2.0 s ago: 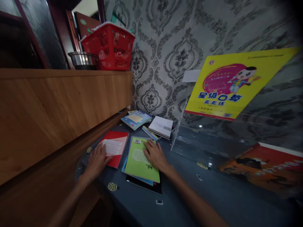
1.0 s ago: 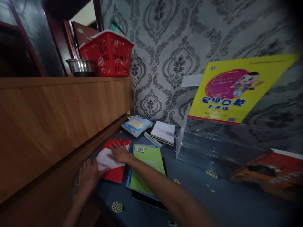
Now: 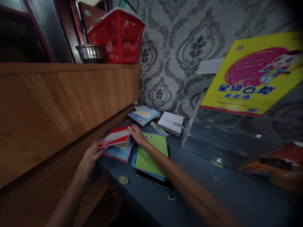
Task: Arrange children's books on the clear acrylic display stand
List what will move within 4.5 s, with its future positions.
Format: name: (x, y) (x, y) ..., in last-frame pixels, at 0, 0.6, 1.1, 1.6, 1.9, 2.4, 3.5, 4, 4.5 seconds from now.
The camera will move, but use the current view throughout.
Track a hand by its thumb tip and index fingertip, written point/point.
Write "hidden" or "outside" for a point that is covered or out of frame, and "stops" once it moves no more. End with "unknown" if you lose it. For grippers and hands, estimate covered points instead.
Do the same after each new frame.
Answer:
red-bordered children's picture book: (116, 136) (123, 137) (125, 131) (135, 123) (158, 116) (176, 117) (169, 126) (167, 144) (179, 173)
left hand: (106, 142)/(106, 139) (107, 141)/(109, 136) (116, 131)/(117, 131) (116, 138)/(113, 135) (114, 142)/(107, 143) (116, 141)/(109, 141) (139, 123)/(141, 127) (149, 138)/(145, 148) (158, 160)/(152, 160)
right hand: (127, 127)/(126, 132) (134, 135)/(132, 134) (138, 130)/(134, 128) (140, 129)/(139, 129) (156, 125)/(155, 125) (171, 127)/(170, 126) (174, 137)/(170, 139) (179, 145)/(172, 147) (190, 167)/(183, 165)

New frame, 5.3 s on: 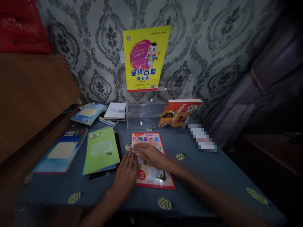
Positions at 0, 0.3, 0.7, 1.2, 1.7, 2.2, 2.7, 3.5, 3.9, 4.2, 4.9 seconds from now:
red-bordered children's picture book: (151, 159) (151, 159) (151, 159) (151, 159) (151, 159) (151, 159) (151, 159) (149, 158) (154, 161) (151, 152) (150, 150)
left hand: (135, 167)/(138, 158) (135, 167)/(138, 157) (132, 167)/(137, 158) (146, 153)/(149, 147) (155, 179)/(168, 173) (146, 174)/(154, 166) (146, 176)/(149, 161) unknown
right hand: (139, 152)/(135, 151) (131, 146)/(127, 141) (144, 140)/(144, 132) (160, 144)/(153, 136) (160, 145)/(153, 138) (137, 148)/(129, 145) (141, 146)/(138, 139) (151, 165)/(147, 154) (161, 154)/(163, 141) (163, 142)/(160, 133) (166, 144)/(161, 143)

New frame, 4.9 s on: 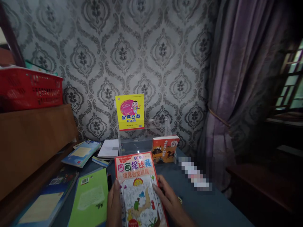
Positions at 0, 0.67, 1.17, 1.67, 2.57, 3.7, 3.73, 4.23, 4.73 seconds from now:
red-bordered children's picture book: (139, 192) (127, 159) (132, 171) (128, 112) (131, 125) (131, 125) (131, 125) (132, 125) (135, 126)
left hand: (117, 178)/(124, 178) (110, 147)/(114, 148) (120, 170)/(120, 167) (116, 115)/(117, 115) (119, 127)/(119, 128) (120, 126)/(119, 126) (120, 127)/(119, 126) (120, 128)/(119, 126) (117, 144)/(115, 139)
right hand: (153, 184)/(150, 184) (138, 149)/(140, 152) (144, 170)/(145, 173) (141, 116)/(139, 114) (143, 125)/(141, 125) (143, 126)/(143, 127) stops

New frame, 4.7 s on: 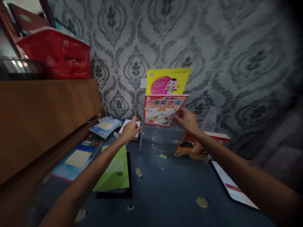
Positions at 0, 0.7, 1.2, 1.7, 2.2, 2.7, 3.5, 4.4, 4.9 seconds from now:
left hand: (140, 127)/(138, 122) (88, 156)/(89, 157) (85, 155)/(88, 154) (93, 154)/(91, 151) (94, 149)/(92, 146) (94, 148)/(92, 147) (97, 152)/(98, 145) (101, 150)/(102, 146) (104, 158)/(103, 150)
right hand: (173, 116)/(174, 113) (159, 145)/(157, 143) (107, 151)/(104, 150) (99, 146)/(98, 147) (100, 146)/(99, 145) (99, 147)/(96, 146) (100, 147)/(101, 142) (124, 150)/(124, 145) (121, 161)/(125, 151)

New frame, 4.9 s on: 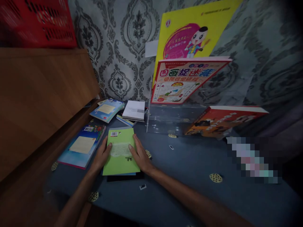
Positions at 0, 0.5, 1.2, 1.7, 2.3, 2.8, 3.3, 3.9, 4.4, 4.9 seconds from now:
stack of books with green top cover: (120, 153) (124, 153) (123, 165) (125, 164) (133, 159) (126, 160) (132, 153) (138, 155) (137, 158) (139, 156)
left hand: (111, 142)/(108, 134) (114, 141)/(114, 132) (111, 155)/(110, 146) (115, 146)/(113, 143) (121, 146)/(115, 133) (126, 168)/(122, 154) (130, 158)/(123, 145) (121, 143)/(130, 144) (125, 142)/(134, 145) (125, 141)/(132, 145)
right hand: (129, 145)/(132, 134) (135, 137)/(131, 134) (132, 157)/(133, 145) (133, 151)/(134, 140) (139, 152)/(139, 137) (134, 167)/(137, 151) (135, 161)/(139, 147) (143, 147)/(140, 149) unknown

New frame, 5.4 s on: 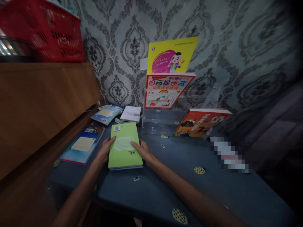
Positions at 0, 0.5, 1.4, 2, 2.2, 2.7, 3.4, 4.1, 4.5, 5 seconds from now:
stack of books with green top cover: (125, 146) (126, 152) (127, 152) (128, 152) (128, 151) stops
left hand: (118, 138)/(119, 137) (118, 144)/(118, 138) (118, 143)/(118, 136) (123, 138)/(122, 131) (122, 138)/(122, 131) (122, 138)/(121, 131) (117, 170)/(117, 148) (115, 170)/(115, 152) (118, 168)/(115, 152) (120, 167)/(117, 152)
right hand: (130, 143)/(132, 143) (129, 150)/(130, 138) (131, 133)/(132, 128) (132, 133)/(133, 128) (132, 133)/(131, 128) (129, 156)/(127, 144) (130, 173)/(127, 153) (131, 173)/(127, 155) stops

